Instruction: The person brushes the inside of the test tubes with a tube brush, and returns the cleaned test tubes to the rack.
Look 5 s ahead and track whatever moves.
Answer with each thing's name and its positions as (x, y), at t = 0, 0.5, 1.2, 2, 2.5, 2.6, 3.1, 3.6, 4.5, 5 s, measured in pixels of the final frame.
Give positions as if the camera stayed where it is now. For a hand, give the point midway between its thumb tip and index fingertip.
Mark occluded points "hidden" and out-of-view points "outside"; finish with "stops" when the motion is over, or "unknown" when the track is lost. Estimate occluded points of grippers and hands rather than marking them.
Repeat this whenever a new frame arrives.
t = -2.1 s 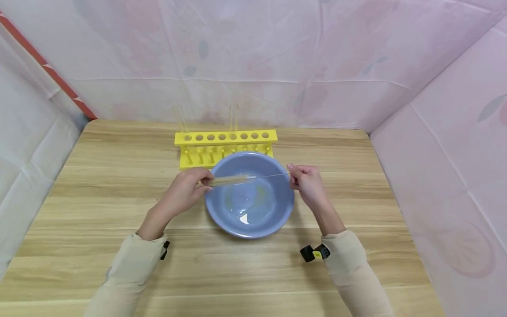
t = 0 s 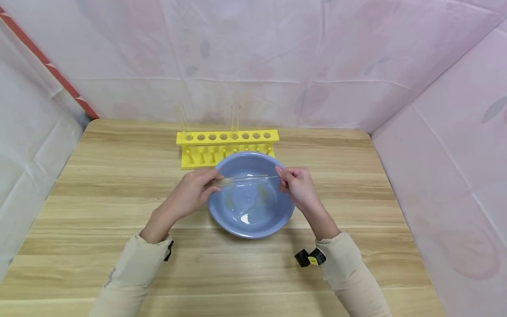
tube brush with wire handle: (233, 180) (239, 183) (246, 183) (253, 183) (260, 180) (260, 179) (269, 180) (274, 181) (286, 179) (281, 181)
clear glass test tube: (227, 181) (217, 186) (212, 187) (209, 188) (206, 186) (205, 187) (202, 189) (201, 187) (195, 189) (188, 165)
left hand: (229, 187) (220, 193) (216, 193) (211, 195) (210, 191) (209, 192) (204, 195) (202, 192) (195, 196) (191, 175)
right hand: (290, 178) (298, 178) (304, 180) (313, 179) (318, 174) (319, 174) (328, 175) (331, 179) (344, 177) (338, 180)

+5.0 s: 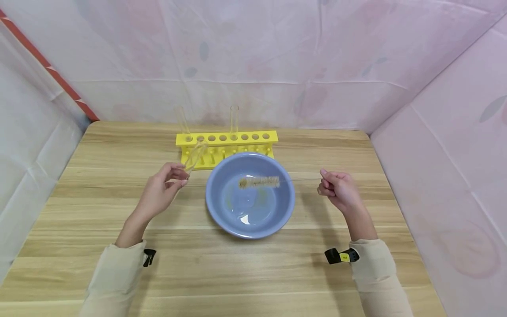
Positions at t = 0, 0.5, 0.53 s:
clear glass test tube: (188, 166) (175, 155) (175, 154)
left hand: (190, 176) (187, 160) (187, 158)

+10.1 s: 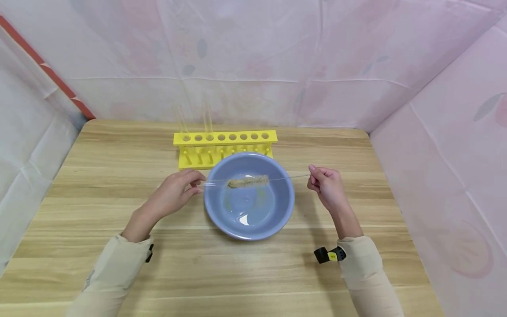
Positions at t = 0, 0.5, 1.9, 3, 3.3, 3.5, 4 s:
tube brush with wire handle: (270, 180) (271, 178) (244, 180) (231, 178) (234, 177) (235, 176) hidden
clear glass test tube: (205, 184) (208, 182) (224, 182) (231, 178) (234, 177) (234, 177) hidden
left hand: (208, 188) (211, 186) (236, 185) (242, 181) stops
right hand: (323, 175) (323, 174) (297, 175) (284, 177) (288, 173) (291, 171) unknown

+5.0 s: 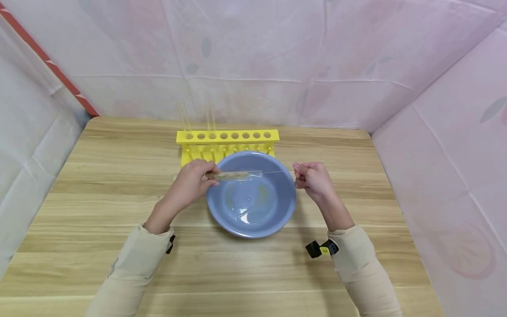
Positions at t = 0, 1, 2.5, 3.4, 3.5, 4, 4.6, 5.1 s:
tube brush with wire handle: (251, 174) (261, 175) (291, 171) (278, 177) (278, 177) (279, 178) (278, 180) (269, 179)
clear glass test tube: (220, 177) (211, 180) (194, 181) (201, 184) (202, 183) (202, 184) (202, 184) (208, 185)
left hand: (226, 182) (217, 185) (194, 186) (204, 188) (204, 189) (204, 190) (204, 190) (213, 190)
right hand: (304, 171) (317, 173) (345, 174) (330, 176) (330, 176) (330, 177) (330, 178) (321, 177)

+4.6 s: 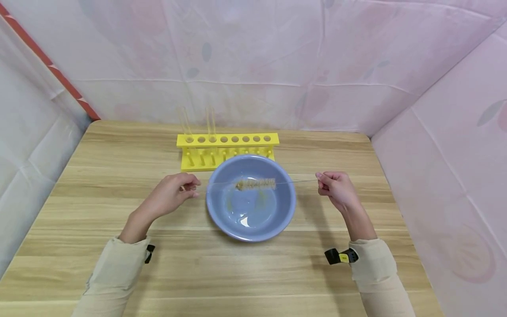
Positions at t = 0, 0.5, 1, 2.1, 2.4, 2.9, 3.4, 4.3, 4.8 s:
tube brush with wire handle: (277, 183) (269, 182) (263, 183) (233, 185) (232, 184) (235, 181) (246, 179) (255, 178) (261, 177)
clear glass test tube: (202, 187) (208, 188) (220, 190) (233, 185) (230, 184) (230, 181) (218, 182) (211, 185) (207, 185)
left hand: (204, 193) (213, 193) (225, 194) (242, 189) (238, 187) (236, 187) (223, 190) (216, 191) (212, 190)
right hand: (329, 181) (321, 180) (312, 179) (286, 184) (286, 183) (289, 178) (300, 175) (312, 171) (317, 173)

